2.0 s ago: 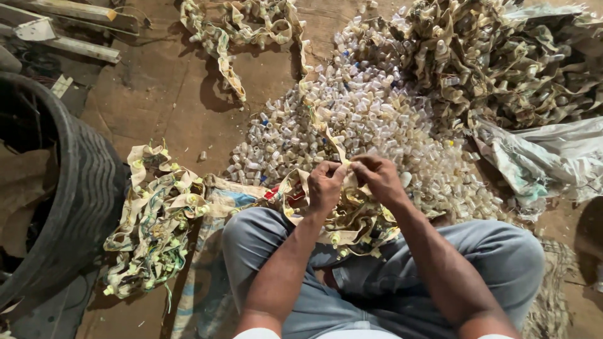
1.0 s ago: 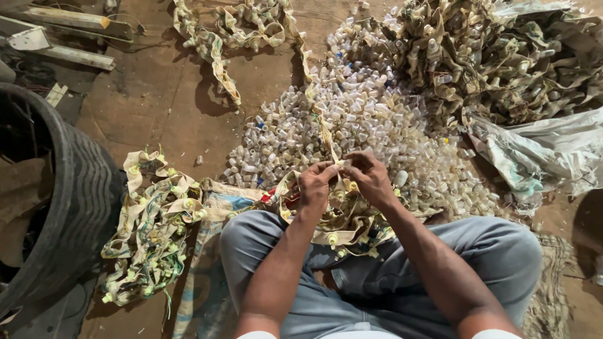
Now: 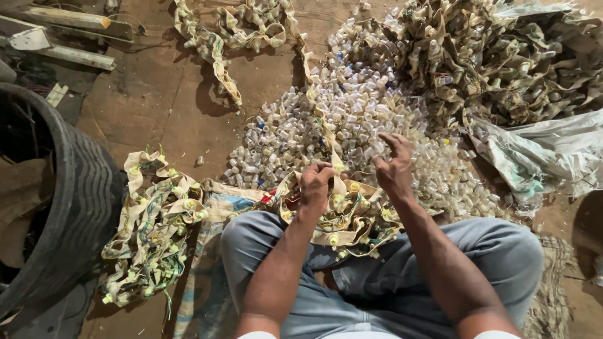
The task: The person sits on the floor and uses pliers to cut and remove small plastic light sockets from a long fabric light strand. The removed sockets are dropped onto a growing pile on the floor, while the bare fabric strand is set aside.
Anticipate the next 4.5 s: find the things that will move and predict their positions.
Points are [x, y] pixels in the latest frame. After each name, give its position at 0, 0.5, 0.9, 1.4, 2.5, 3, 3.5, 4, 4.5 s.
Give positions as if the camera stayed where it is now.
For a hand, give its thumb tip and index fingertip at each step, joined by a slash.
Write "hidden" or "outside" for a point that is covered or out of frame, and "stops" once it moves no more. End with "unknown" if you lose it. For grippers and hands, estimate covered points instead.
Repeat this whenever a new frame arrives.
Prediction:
long beige fabric light strand: [337, 166] [347, 166] [342, 162] [340, 164] [338, 161] [339, 163] [350, 166] [343, 165] [345, 167]
small translucent plastic socket: hidden hidden hidden hidden [346, 164] [364, 153] hidden hidden hidden
left hand: [334, 170]/[335, 167] [340, 169]/[339, 167] [339, 163]/[339, 165] [338, 163]/[338, 166] [337, 162]/[339, 166] [339, 165]/[338, 169] [348, 174]/[346, 177] [341, 165]/[340, 165] [348, 172]/[347, 172]
right hand: [374, 149]/[379, 135] [360, 156]/[357, 151] [351, 161]/[350, 160] [353, 165]/[352, 155] [348, 169]/[349, 159] [366, 158]/[363, 150] [357, 161]/[356, 160] [354, 162]/[351, 159] [376, 153]/[378, 140]

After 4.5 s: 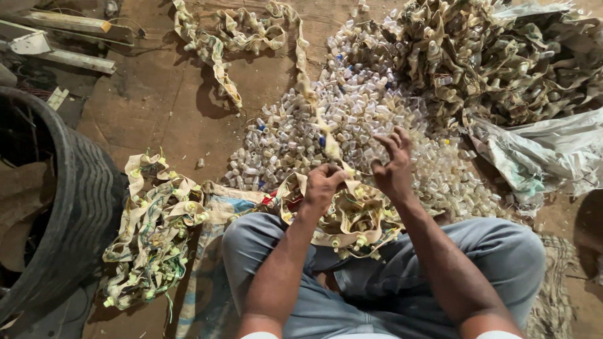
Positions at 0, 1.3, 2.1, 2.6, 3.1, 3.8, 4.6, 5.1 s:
long beige fabric light strand: [343, 169] [340, 165] [340, 164] [357, 172] [337, 163] [341, 164] [356, 172] [340, 164]
left hand: [346, 173]/[345, 174] [337, 166]/[331, 161] [337, 165]/[338, 158] [351, 183]/[356, 176] [336, 163]/[334, 163] [338, 165]/[334, 168] [349, 182]/[353, 170] [338, 167]/[337, 165]
right hand: [373, 155]/[375, 142] [346, 171]/[348, 164] [379, 153]/[378, 131] [362, 151]/[357, 154] [346, 171]/[342, 160] [352, 163]/[348, 163] [362, 151]/[358, 158] [349, 165]/[347, 161]

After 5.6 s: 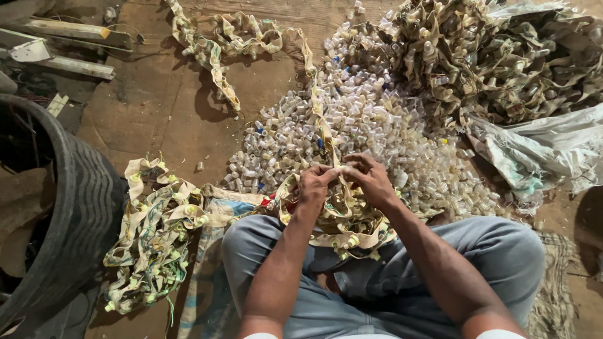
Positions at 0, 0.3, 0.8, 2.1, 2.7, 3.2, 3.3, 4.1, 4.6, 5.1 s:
long beige fabric light strand: [337, 168] [336, 170] [349, 173] [350, 171] [337, 164] [337, 164] [337, 165] [346, 170] [338, 165] [338, 165]
small translucent plastic socket: [346, 169] [368, 154] hidden hidden hidden hidden hidden hidden hidden hidden
left hand: [340, 171]/[336, 173] [335, 169]/[333, 169] [349, 183]/[346, 189] [346, 189]/[344, 193] [336, 166]/[337, 168] [336, 167]/[335, 169] [335, 166]/[332, 168] [351, 193]/[353, 188] [338, 167]/[338, 169] [338, 168]/[338, 171]
right hand: [348, 169]/[346, 167] [367, 161]/[363, 153] [355, 161]/[353, 164] [358, 154]/[352, 160] [346, 172]/[347, 164] [348, 171]/[348, 165] [352, 172]/[349, 169] [353, 160]/[354, 160] [353, 163]/[351, 166] [351, 167]/[348, 168]

